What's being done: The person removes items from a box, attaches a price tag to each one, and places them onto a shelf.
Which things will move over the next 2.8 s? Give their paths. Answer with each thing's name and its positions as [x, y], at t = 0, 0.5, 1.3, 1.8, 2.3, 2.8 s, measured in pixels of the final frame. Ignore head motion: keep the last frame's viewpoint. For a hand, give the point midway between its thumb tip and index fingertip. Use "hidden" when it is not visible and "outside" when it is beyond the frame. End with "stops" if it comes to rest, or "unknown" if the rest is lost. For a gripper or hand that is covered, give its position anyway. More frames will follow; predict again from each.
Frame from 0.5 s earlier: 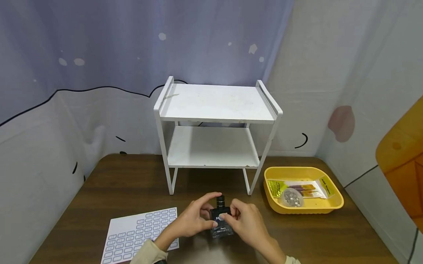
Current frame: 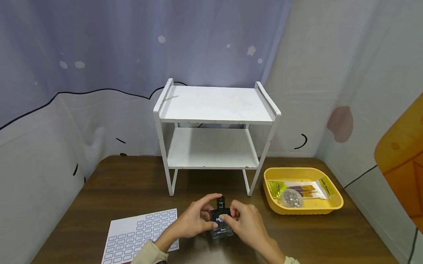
blue perfume bottle with black cap: [221, 221] [222, 221] [221, 218] [221, 217] [224, 205] [227, 176]
left hand: [218, 209] [218, 208] [216, 207] [216, 205] [220, 193] [222, 164]
right hand: [225, 216] [229, 206] [272, 136] [271, 128] stops

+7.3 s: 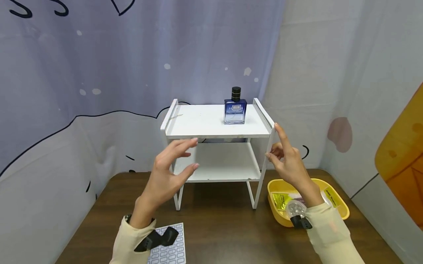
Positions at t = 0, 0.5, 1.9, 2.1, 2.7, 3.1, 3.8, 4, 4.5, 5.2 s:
left hand: [196, 154] [211, 210] [274, 204] [278, 202] [288, 201] [292, 205] [296, 207] [297, 209] [298, 211] [299, 213]
right hand: [268, 140] [268, 140] [334, 190] [336, 198] [336, 200] stops

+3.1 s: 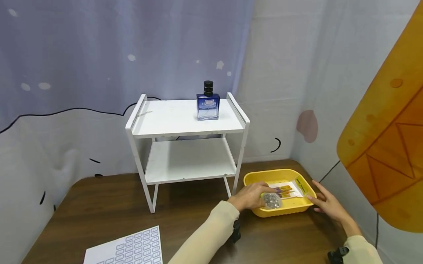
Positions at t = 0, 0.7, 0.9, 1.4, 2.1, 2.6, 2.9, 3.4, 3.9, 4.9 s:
small round clear plastic container: [271, 201] [273, 200] [273, 200] [274, 200] [275, 201] [273, 196] [272, 190] [273, 184] [264, 199] [213, 240]
left hand: [267, 196] [270, 198] [271, 199] [272, 201] [273, 203] [272, 200] [272, 192] [273, 189] [263, 203] [214, 243]

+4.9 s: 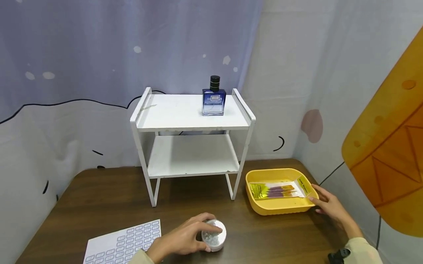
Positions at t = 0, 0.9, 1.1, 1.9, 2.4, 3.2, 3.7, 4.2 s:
small round clear plastic container: [213, 235] [207, 242] [206, 242] [206, 242] [206, 242] [206, 242] [206, 242] hidden
white sheet of blue-bordered labels: [124, 246] [124, 246] [124, 246] [124, 246] [125, 251] [127, 254] [152, 250] [177, 248]
left hand: [215, 239] [205, 241] [195, 231] [129, 237] [126, 240] [124, 236] [151, 225] [171, 221]
right hand: [307, 190] [309, 185] [306, 180] [240, 193] [218, 199] [209, 205] [198, 210] [198, 216]

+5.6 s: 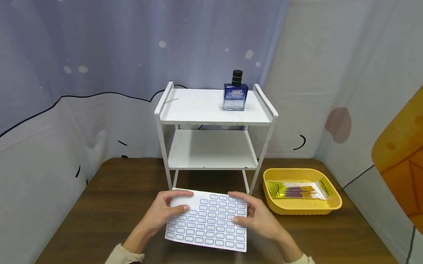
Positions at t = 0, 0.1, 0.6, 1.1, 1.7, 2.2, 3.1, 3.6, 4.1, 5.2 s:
white sheet of blue-bordered labels: [207, 220] [207, 220] [209, 225] [212, 226] [208, 225] [207, 224] [209, 227] [209, 227] [207, 225] [196, 223]
left hand: [190, 200] [190, 201] [195, 202] [200, 204] [203, 204] [205, 204] [206, 205] [203, 205] [199, 203] [188, 201]
right hand: [228, 206] [228, 207] [227, 200] [218, 204] [214, 206] [215, 208] [218, 210] [218, 212] [219, 211] [224, 207]

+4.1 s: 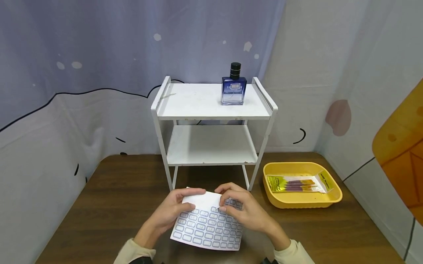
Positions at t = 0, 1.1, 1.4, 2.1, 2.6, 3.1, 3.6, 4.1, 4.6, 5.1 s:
white sheet of blue-bordered labels: [208, 221] [196, 219] [182, 217] [141, 229] [136, 233] stops
small blue-bordered price sticker: [222, 210] [226, 203] [229, 201] [239, 202] [240, 206] [240, 206] stops
left hand: [199, 198] [188, 197] [175, 196] [132, 209] [115, 211] [121, 203] [178, 207] [217, 225] [224, 232] [225, 229]
right hand: [219, 207] [224, 202] [228, 198] [235, 203] [236, 205] [236, 206] stops

